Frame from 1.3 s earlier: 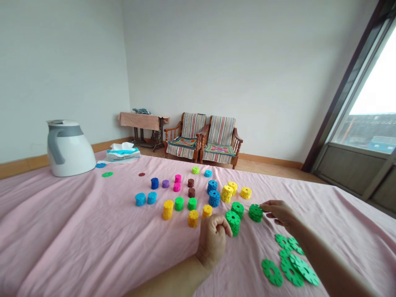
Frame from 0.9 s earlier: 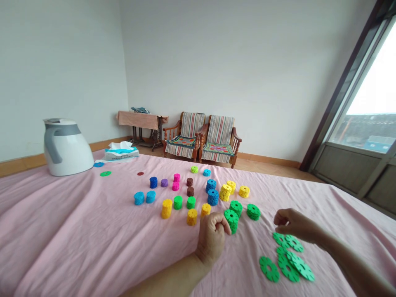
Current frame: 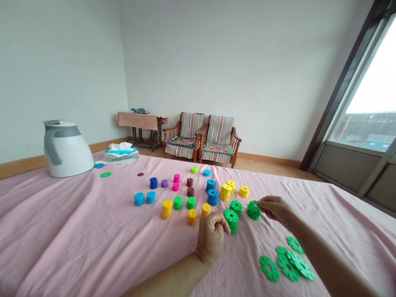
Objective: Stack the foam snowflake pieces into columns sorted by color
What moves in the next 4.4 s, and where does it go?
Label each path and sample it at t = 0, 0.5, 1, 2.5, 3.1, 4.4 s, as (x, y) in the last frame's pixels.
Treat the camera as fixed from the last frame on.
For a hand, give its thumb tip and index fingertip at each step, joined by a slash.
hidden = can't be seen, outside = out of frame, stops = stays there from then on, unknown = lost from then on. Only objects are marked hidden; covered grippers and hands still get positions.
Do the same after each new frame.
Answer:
green snowflake piece: (296, 245) (296, 245) (296, 245) (294, 237) (259, 199) (257, 205)
left hand: (218, 230)/(229, 236) (218, 231)/(230, 237) (219, 231)/(230, 237) (224, 234)/(234, 242) (223, 234)/(233, 242) (262, 237)/(249, 204)
right hand: (254, 201)/(261, 206) (261, 214)/(251, 201) (258, 221)/(245, 215) (303, 250)/(297, 242) (258, 199)/(260, 203) (263, 214)/(257, 211)

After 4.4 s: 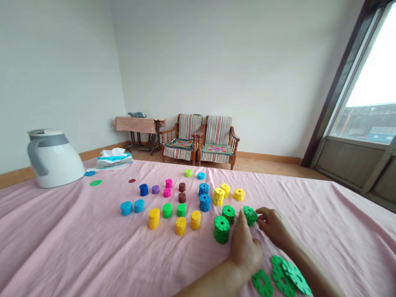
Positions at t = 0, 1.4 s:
left hand: (255, 247)/(242, 210) (238, 271)/(245, 249)
right hand: (258, 220)/(253, 216) (251, 224)/(239, 209)

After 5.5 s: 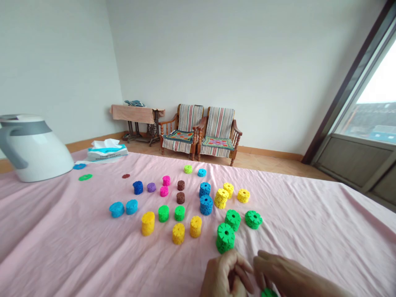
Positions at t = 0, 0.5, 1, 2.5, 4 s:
green snowflake piece: (268, 293) (256, 206) (253, 215) hidden (255, 215)
green snowflake piece: hidden hidden hidden (241, 222) (227, 232)
green snowflake piece: hidden hidden hidden (253, 230) (256, 263)
right hand: outside/(253, 291) (258, 206)/(261, 210) (256, 213)/(260, 219) (249, 219)/(254, 225) (266, 276)/(253, 260)

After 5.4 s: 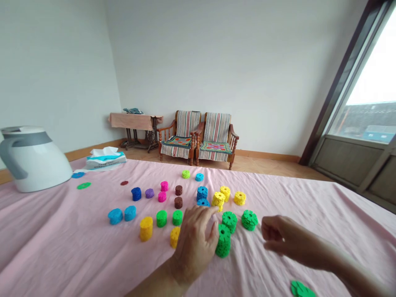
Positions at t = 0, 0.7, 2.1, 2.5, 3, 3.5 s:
green snowflake piece: (303, 290) (291, 277) (248, 221) (248, 222) (249, 216) (250, 217)
left hand: (213, 223)/(220, 212) (212, 223)/(220, 214) (209, 224)/(219, 217) (209, 223)/(219, 216) (211, 224)/(220, 220) (210, 224)/(219, 221)
right hand: (273, 245)/(271, 244) (295, 269)/(292, 264) (265, 229)/(238, 225) (259, 225)/(243, 229) (252, 230)/(239, 210) (253, 225)/(239, 213)

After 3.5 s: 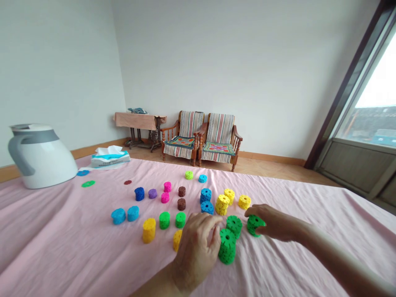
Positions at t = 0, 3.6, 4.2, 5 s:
stack of large green snowflakes: (256, 225) (256, 227) (232, 223) hidden
stack of small yellow snowflakes: hidden (196, 238) (189, 228) (196, 237)
stack of light blue snowflakes: (133, 214) (133, 214) (152, 223) hidden
pile of multicolored snowflakes: hidden hidden (200, 218) (200, 226)
left hand: (215, 228)/(225, 225) (111, 211)/(117, 205) (184, 207)/(187, 204) (172, 186)/(171, 192)
right hand: (259, 231)/(244, 217) (280, 214)/(282, 209) (196, 220)/(200, 208) (212, 190)/(217, 188)

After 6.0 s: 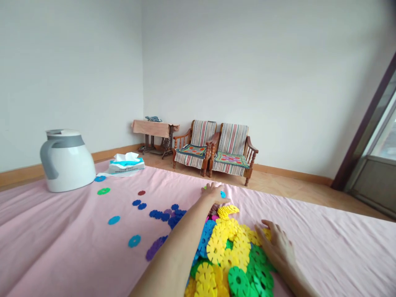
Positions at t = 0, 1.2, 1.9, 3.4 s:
pile of multicolored snowflakes: (223, 252) (212, 256) (212, 256) (215, 258)
left hand: (231, 205)/(224, 190) (147, 210)/(138, 201) unknown
right hand: (259, 228)/(261, 224) (255, 229)/(253, 231) (256, 236)/(255, 236) (240, 235)/(241, 227)

